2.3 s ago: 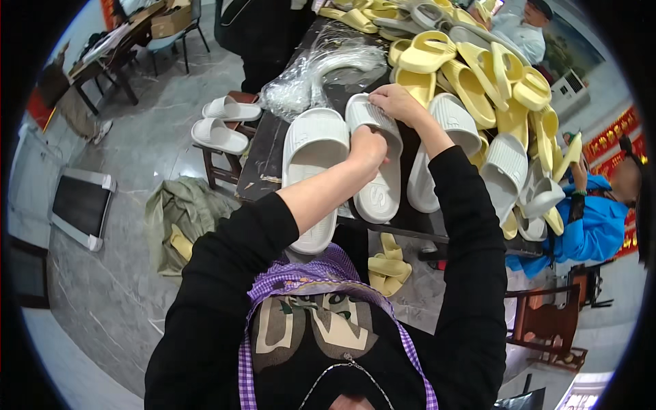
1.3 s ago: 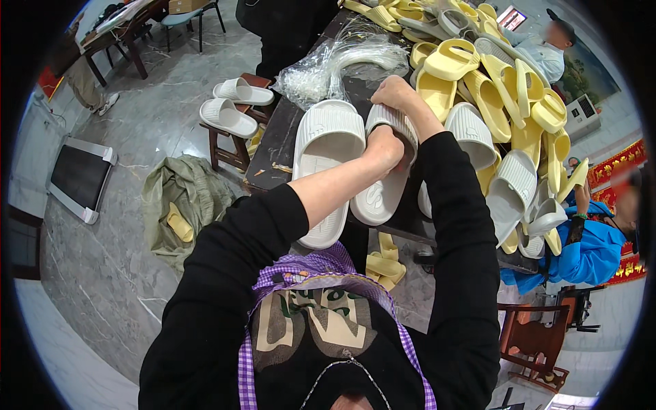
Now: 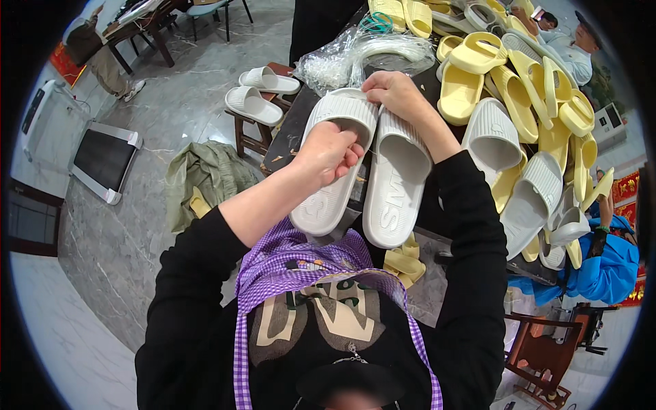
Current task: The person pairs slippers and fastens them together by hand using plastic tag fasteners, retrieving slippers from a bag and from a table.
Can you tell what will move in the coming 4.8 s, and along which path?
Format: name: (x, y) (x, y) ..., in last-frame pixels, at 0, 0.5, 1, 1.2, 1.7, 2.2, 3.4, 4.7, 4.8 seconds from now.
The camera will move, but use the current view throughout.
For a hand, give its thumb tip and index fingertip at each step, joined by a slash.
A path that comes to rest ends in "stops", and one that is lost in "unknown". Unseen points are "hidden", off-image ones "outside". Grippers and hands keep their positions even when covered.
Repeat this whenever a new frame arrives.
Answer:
light gray slide slipper: (332, 164) (330, 160) (333, 156) (336, 157) (339, 155) (345, 152) (355, 165) stops
left hand: (354, 139)/(359, 146) (362, 114)/(362, 113) (370, 104)/(377, 102) (371, 106)/(378, 103) (372, 106)/(380, 102) (352, 142)/(359, 136) (395, 101)/(394, 100) (402, 102)/(404, 108) (402, 103)/(404, 108)
right hand: (371, 90)/(367, 90) (363, 106)/(361, 106) (366, 109)/(366, 107) (367, 109)/(368, 108) (371, 106)/(370, 105) (402, 89)/(398, 86) (410, 98)/(407, 97) (417, 103)/(415, 104) (418, 104)/(416, 106)

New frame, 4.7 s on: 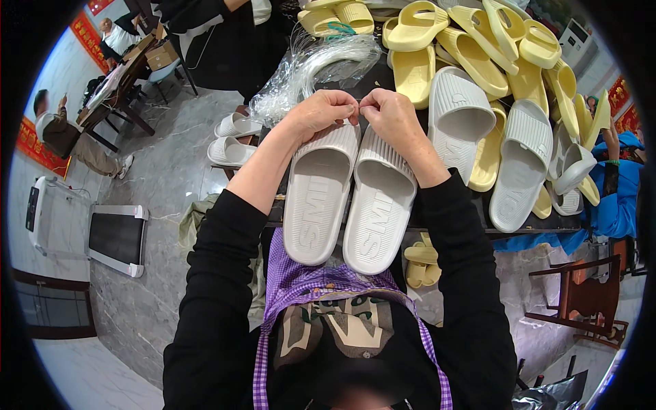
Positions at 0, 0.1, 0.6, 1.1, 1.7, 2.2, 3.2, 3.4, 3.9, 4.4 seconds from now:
light gray slide slipper: (319, 193) (319, 193) (319, 193) (319, 193) (319, 193) (319, 193) (319, 193) (313, 195) (309, 194) (349, 142)
light gray slide slipper: (380, 200) (380, 200) (380, 200) (380, 200) (380, 200) (380, 200) (380, 200) (380, 200) (374, 195) (441, 142)
left hand: (355, 110)/(358, 115) (355, 110)/(358, 115) (357, 112)/(360, 115) (358, 116)/(361, 117) (360, 112)/(362, 113) (359, 112)/(362, 113) (357, 107)/(357, 108) (333, 110)/(330, 100) (291, 226)/(277, 194) (315, 176)/(315, 132)
right hand: (368, 106)/(367, 107) (369, 106)/(368, 108) (368, 107)/(368, 107) (370, 108)/(369, 109) (373, 106)/(371, 101) (372, 111)/(374, 110) (380, 115)/(383, 115) (411, 191)/(413, 187) (391, 244)/(390, 231) (462, 205)/(461, 188)

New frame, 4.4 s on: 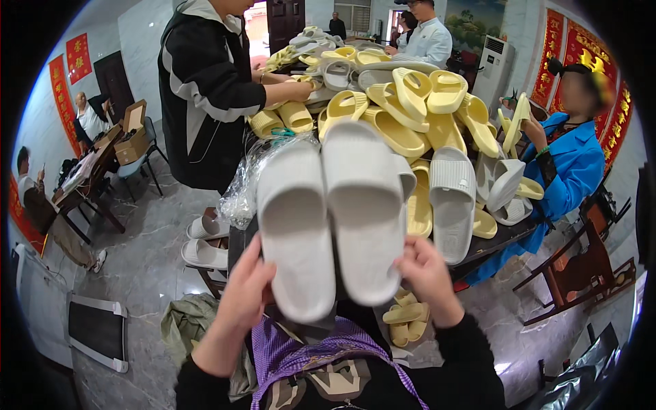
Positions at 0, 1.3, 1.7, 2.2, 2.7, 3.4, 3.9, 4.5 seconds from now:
light gray slide slipper: (295, 231) hidden hidden hidden hidden hidden hidden (318, 99)
light gray slide slipper: (364, 213) hidden hidden hidden hidden hidden hidden (362, 82)
yellow ribbed slide slipper: (202, 352) (202, 352) (202, 352) (202, 352) (202, 356) (202, 339) (183, 267) (300, 205)
yellow ribbed slide slipper: hidden hidden (210, 357) (210, 357) (217, 365) (221, 354) (200, 311) (254, 257)
left hand: (276, 261)/(271, 227) (100, 361)/(65, 260) (129, 355)/(125, 342) (218, 372)/(223, 374) (212, 362)/(218, 369) (213, 354)/(212, 355) (179, 302)/(180, 288) (225, 280)/(221, 253)
right hand: (399, 255)/(396, 243) (325, 218)/(317, 210) (245, 265)/(238, 262) (233, 248)/(231, 247) (244, 240)/(249, 233) (231, 245)/(234, 236) (189, 252)/(187, 238) (354, 177)/(342, 180)

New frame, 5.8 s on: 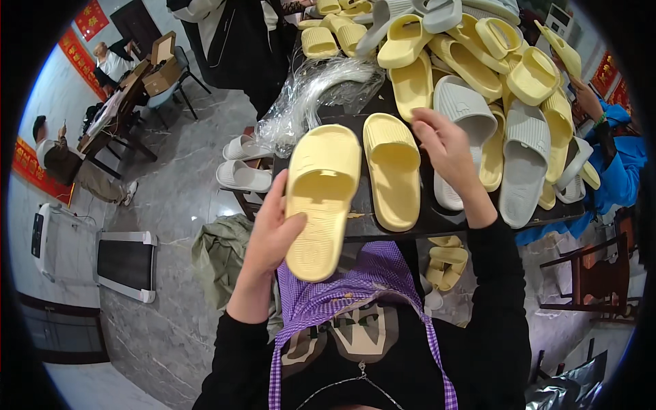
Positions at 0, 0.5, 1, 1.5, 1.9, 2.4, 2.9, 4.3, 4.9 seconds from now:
yellow ribbed slide slipper: (321, 201) (331, 194) (332, 188) stops
thin clear plastic tag fastener: hidden hidden hidden hidden hidden hidden hidden (353, 28) (294, 49)
left hand: (309, 218)/(295, 174) (311, 209)/(300, 178) (280, 161)/(270, 135) (291, 78)/(280, 56) (310, 61)/(304, 45) (301, 62)/(305, 51) (300, 68)/(304, 62) (344, 31)/(346, 26) (298, 53)/(308, 55)
right hand: (422, 123)/(416, 118) (432, 139)/(429, 126) (338, 30)/(337, 27) (327, 44)/(328, 44) (333, 41)/(333, 37) (326, 56)/(326, 55) (338, 29)/(337, 26) (367, 25)/(364, 37) (379, 146)/(380, 148)

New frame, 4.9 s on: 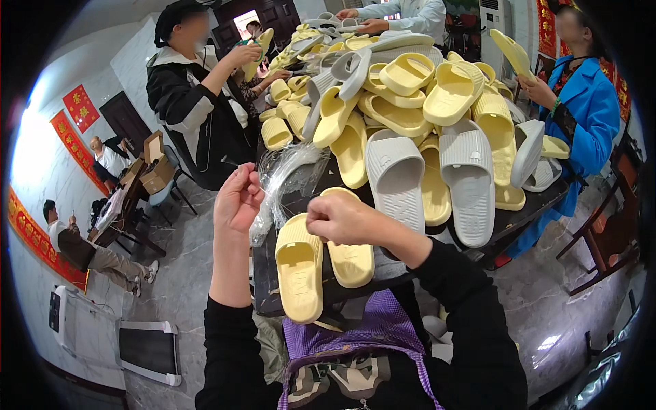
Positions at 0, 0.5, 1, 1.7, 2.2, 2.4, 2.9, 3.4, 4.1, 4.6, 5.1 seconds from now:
yellow ribbed slide slipper: (348, 244) (348, 244) (348, 244) (348, 244) (348, 244) (348, 244) (350, 247) (353, 264) (351, 264) (353, 265) (351, 255)
thin clear plastic tag fastener: (239, 165) (237, 202) (277, 223) (336, 251) (345, 249) (350, 251) (338, 250) hidden hidden hidden hidden
left hand: (242, 167)/(250, 167) (220, 199)/(228, 196) (246, 251)/(254, 247) (331, 250)/(336, 254) (343, 248)/(346, 253) (342, 247)/(344, 251) (341, 260)/(338, 267) (345, 250)/(345, 251) (352, 242)/(348, 237) (355, 239)/(350, 237) (330, 250)/(329, 257)
right hand: (313, 227)/(317, 227) (381, 237)/(382, 236) (368, 231)/(364, 228) (346, 252)/(339, 249) (350, 243)/(346, 241) (351, 218)/(345, 215) (340, 201)/(341, 200) (344, 209)/(345, 209) (337, 219)/(336, 218) (338, 218)/(334, 214) (335, 201)/(335, 193)

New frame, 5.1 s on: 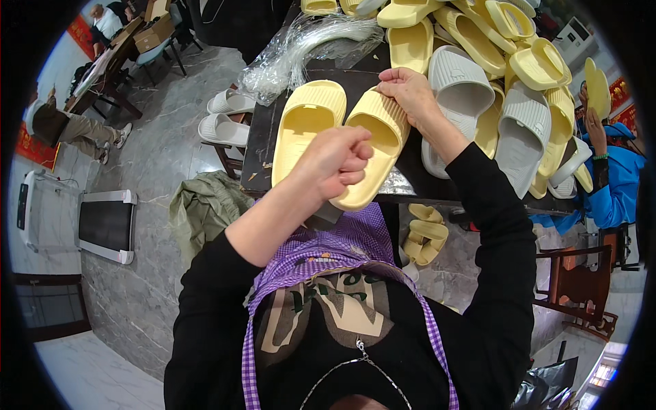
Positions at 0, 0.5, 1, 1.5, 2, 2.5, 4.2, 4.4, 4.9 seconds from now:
yellow ribbed slide slipper: (305, 133) (305, 133) (305, 133) (305, 133) (305, 133) (302, 142) (312, 146) stops
yellow ribbed slide slipper: (372, 149) (360, 159) stops
thin clear plastic tag fastener: hidden (347, 79) (352, 89) (347, 101) hidden hidden hidden hidden (363, 81)
left hand: (364, 134)/(360, 141) (343, 78)/(352, 100) (337, 48)/(366, 87) (338, 101)/(339, 98) (306, 123)/(304, 129) (310, 120)/(306, 125) (346, 81)/(343, 82) (349, 83)/(350, 83) (356, 85)/(356, 87)
right hand: (377, 85)/(378, 77) (355, 68)/(351, 58) (353, 86)/(350, 82) (356, 79)/(352, 75) (366, 80)/(362, 77) (332, 81)/(329, 80) (356, 70)/(354, 68) (358, 69)/(354, 68) (375, 78)/(372, 74)

